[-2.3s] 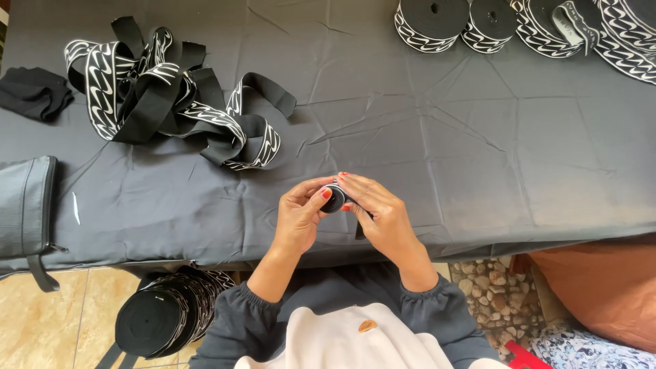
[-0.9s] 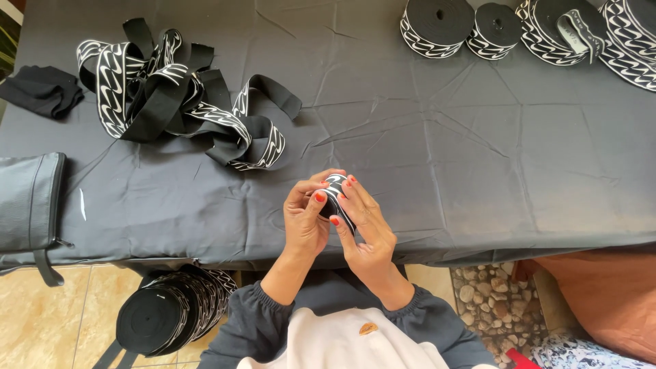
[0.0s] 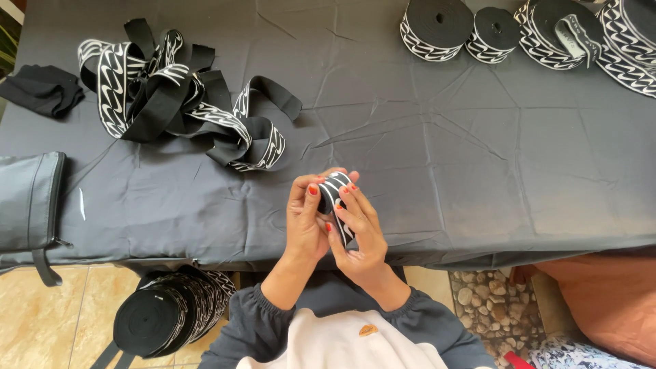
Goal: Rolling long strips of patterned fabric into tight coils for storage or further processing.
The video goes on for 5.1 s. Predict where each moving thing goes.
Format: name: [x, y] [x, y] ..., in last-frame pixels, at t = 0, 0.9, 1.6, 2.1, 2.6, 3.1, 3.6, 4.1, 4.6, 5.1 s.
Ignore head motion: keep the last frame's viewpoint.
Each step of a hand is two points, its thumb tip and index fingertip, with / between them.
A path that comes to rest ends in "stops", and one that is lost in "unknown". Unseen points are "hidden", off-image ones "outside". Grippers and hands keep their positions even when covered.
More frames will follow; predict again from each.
small coil of black-and-white patterned band: [334, 196] [341, 200] [335, 193] [340, 200] [334, 198] [335, 202] [336, 202] [336, 201] [342, 200] [346, 189]
left hand: [315, 184]/[323, 182] [333, 188]/[334, 173] [329, 184]/[331, 174] [340, 220]/[338, 183] [342, 216]/[339, 189] [343, 216]/[340, 188] [341, 217]/[339, 189] [346, 215]/[340, 187] [344, 215]/[341, 190] [348, 214]/[341, 179]
right hand: [329, 220]/[336, 206] [336, 208]/[339, 185] [331, 198]/[338, 176] [339, 214]/[339, 192] [327, 225]/[338, 181] [328, 228]/[336, 176] [331, 238]/[336, 187] [327, 228]/[336, 178] [347, 217]/[347, 179] [346, 200]/[348, 171]

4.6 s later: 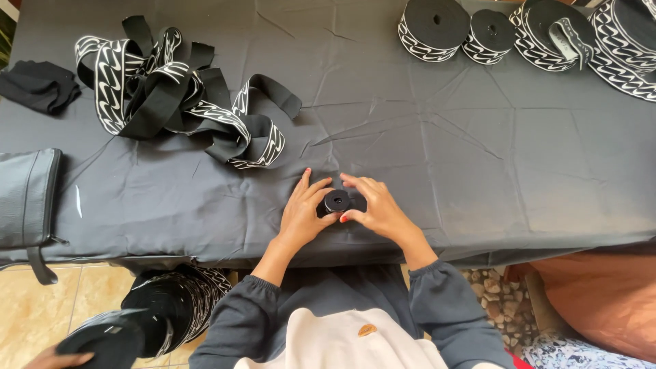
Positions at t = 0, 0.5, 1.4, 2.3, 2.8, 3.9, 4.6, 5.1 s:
small coil of black-and-white patterned band: [336, 202] [341, 191] [453, 4] [441, 17] stops
long black-and-white patterned fabric strip: [260, 133] [260, 133] [260, 133] [260, 133] [260, 133] [328, 126] [336, 123] [364, 146]
left hand: [338, 218]/[335, 192] [342, 217]/[335, 182] [339, 208]/[336, 178] [338, 206]/[337, 184] [344, 210]/[342, 184] [320, 189]/[311, 164] [245, 125]/[256, 121] [215, 87]/[212, 60]
right hand: [341, 219]/[341, 181] [340, 202]/[342, 174] [451, 13]/[466, 11] [435, 34]/[476, 5] [331, 91]/[325, 88] [494, 78]/[499, 81] [521, 79]/[532, 81] [645, 54]/outside

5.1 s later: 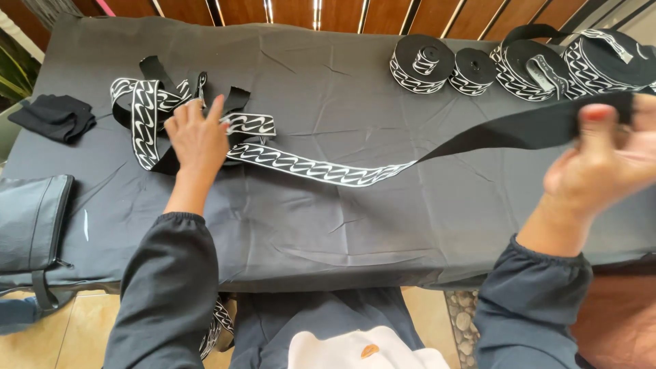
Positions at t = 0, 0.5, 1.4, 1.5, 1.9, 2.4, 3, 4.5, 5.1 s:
long black-and-white patterned fabric strip: [364, 176] [347, 205] [335, 207] [336, 201] [340, 198] [336, 201] [336, 199] [334, 198] [331, 195]
left hand: [225, 123]/[224, 100] [365, 182]/[362, 184] [341, 215]/[334, 195] [331, 207]/[321, 186] [316, 193]/[348, 190] [335, 213]/[347, 190] [339, 226]/[338, 195] [334, 225]/[347, 211] [331, 230]/[343, 219]
right hand: [595, 100]/[642, 93] [399, 159]/[400, 183] [371, 184]/[371, 181] [384, 165]/[384, 163] [354, 226]/[349, 233] [357, 224]/[364, 222] [353, 221]/[354, 217] [357, 231]/[354, 229] [358, 221]/[356, 222]

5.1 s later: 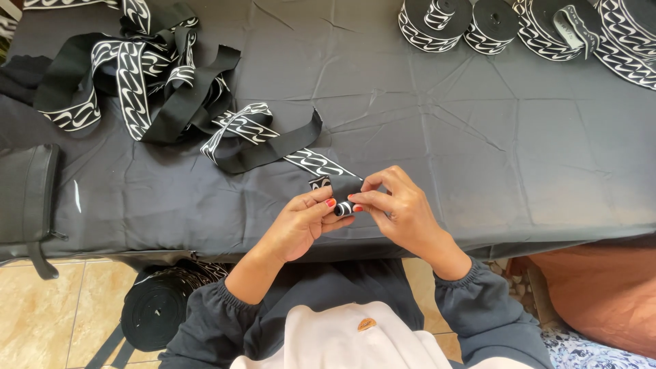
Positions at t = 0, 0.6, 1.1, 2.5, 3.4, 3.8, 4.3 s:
left hand: [328, 206]/[341, 194] [327, 201]/[340, 186] [330, 206]/[344, 192] [327, 212]/[340, 213] [329, 218]/[342, 218] [333, 228]/[351, 229] [321, 220]/[342, 222]
right hand: [356, 200]/[354, 201] [352, 202]/[345, 199] [350, 201]/[347, 201] [344, 210]/[336, 201] [346, 224]/[346, 217] [349, 235]/[349, 232] [340, 222]/[334, 212]

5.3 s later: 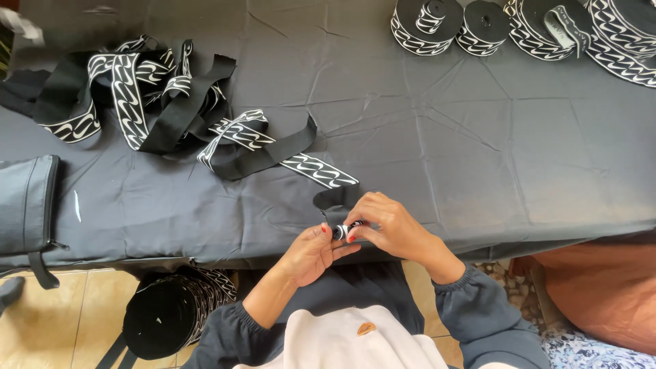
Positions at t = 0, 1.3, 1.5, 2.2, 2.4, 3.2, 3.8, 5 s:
left hand: [327, 224]/[346, 233] [331, 232]/[322, 234] [330, 235]/[329, 229] [330, 239]/[326, 225] [328, 236]/[329, 227] [330, 239]/[328, 225] [332, 241]/[328, 231] [338, 242]/[328, 226]
right hand: [347, 232]/[347, 225] [339, 244]/[338, 233] [337, 244]/[341, 229] [339, 233]/[340, 223] [338, 236]/[340, 226] [334, 240]/[334, 229] [334, 245]/[340, 226] [331, 249]/[346, 218]

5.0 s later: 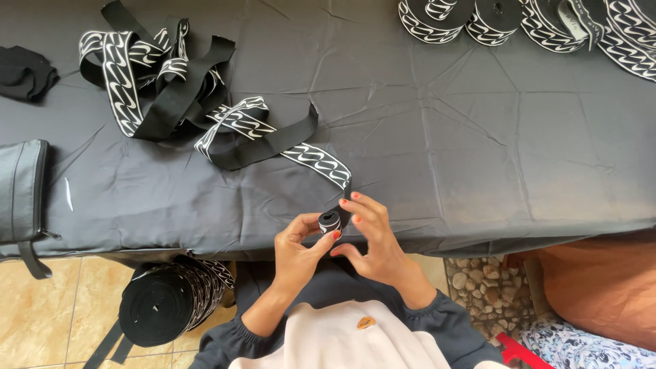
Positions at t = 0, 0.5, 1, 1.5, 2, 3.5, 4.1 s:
left hand: [339, 234]/[329, 217] [345, 236]/[336, 220] [336, 225]/[328, 214] [348, 226]/[337, 221] [338, 228]/[338, 211] [341, 221]/[324, 197] [344, 219]/[322, 195]
right hand: [333, 242]/[351, 211] [328, 238]/[339, 210] [332, 249]/[345, 202] [333, 237]/[352, 220] [345, 225]/[348, 212] [332, 251]/[334, 206] [342, 221]/[351, 210]

